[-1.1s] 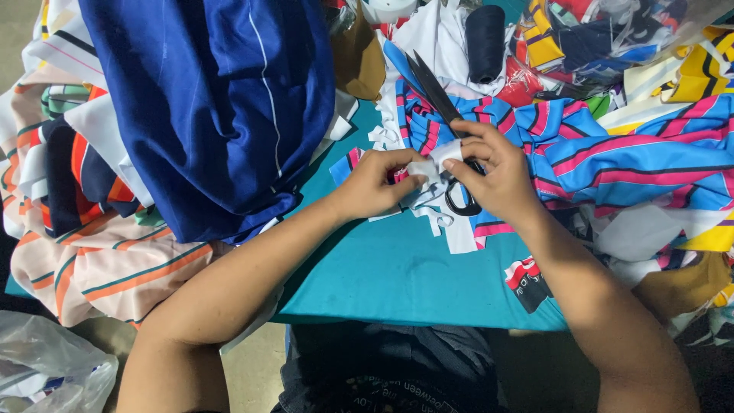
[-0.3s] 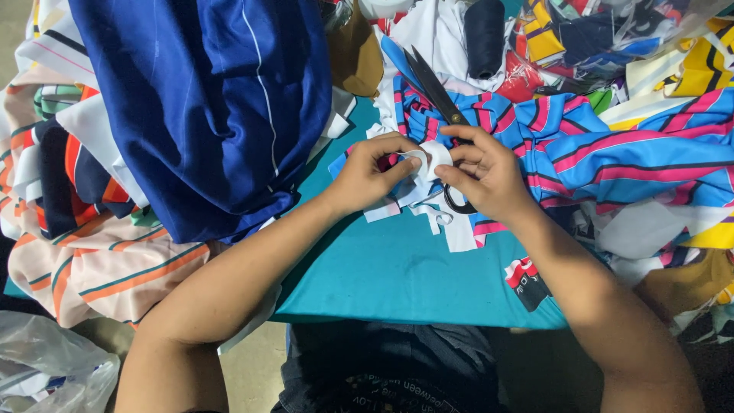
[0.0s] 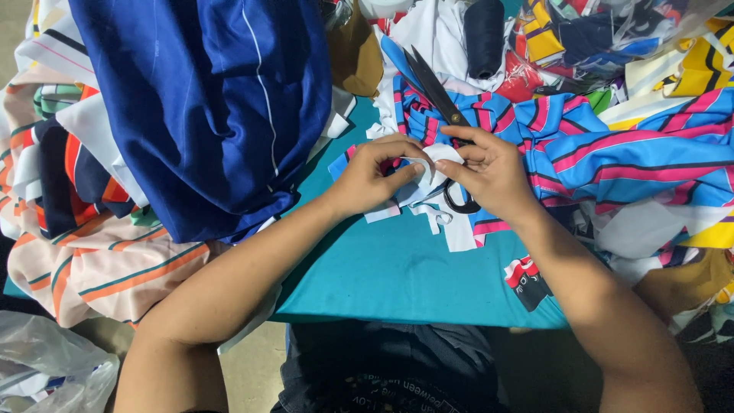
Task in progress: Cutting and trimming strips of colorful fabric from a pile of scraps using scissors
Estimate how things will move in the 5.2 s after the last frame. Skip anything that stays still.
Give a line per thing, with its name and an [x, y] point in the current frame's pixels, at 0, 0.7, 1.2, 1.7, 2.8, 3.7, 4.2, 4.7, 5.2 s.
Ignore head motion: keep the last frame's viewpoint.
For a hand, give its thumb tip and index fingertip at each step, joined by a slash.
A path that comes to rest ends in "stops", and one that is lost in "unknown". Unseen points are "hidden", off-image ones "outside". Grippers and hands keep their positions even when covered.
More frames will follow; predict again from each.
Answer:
blue and pink striped fabric strip with white end: [417, 181] [417, 177] [411, 180] [417, 177] [431, 155] [441, 149] [454, 150] [462, 150] [466, 146]
left hand: [422, 164]/[432, 162] [425, 171]/[422, 166] [425, 169]/[415, 164] [425, 164]/[426, 162] [408, 175]/[378, 182] [330, 191]/[325, 203] [334, 198]/[333, 208] [342, 198]/[334, 192] [350, 187]/[341, 170]
right hand: [442, 166]/[444, 136] [437, 163]/[440, 138] [427, 175]/[425, 162] [477, 138]/[478, 130] [512, 101]/[520, 85] [555, 100]/[563, 76] [597, 97]/[602, 73] [608, 98]/[584, 92] [603, 99]/[614, 79]

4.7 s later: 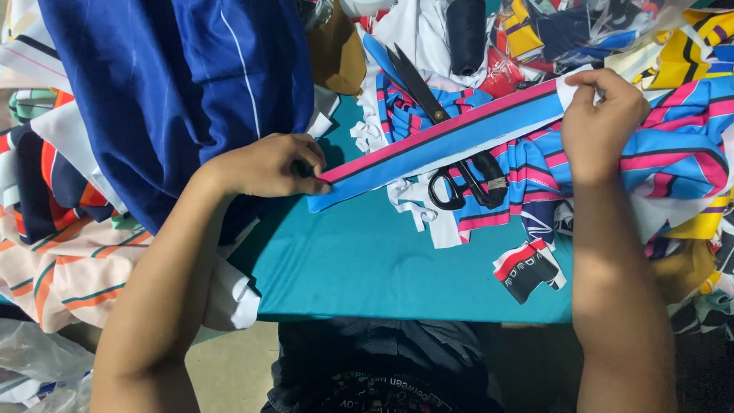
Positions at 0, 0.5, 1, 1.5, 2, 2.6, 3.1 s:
blue and pink striped fabric strip with white end: [445, 142] [449, 138] [430, 149] [419, 146] [407, 147] [348, 167] [349, 162]
left hand: [325, 194]/[318, 188] [333, 182]/[323, 165] [327, 171]/[334, 152] [320, 176]/[332, 154] [336, 159]/[331, 157] [339, 158]/[325, 171] [318, 164]/[332, 139]
right hand: [591, 86]/[566, 81] [586, 88]/[596, 68] [517, 90]/[517, 52] [350, 151]/[335, 131] [347, 165]/[324, 127] [354, 164]/[333, 141] [363, 155]/[365, 150]

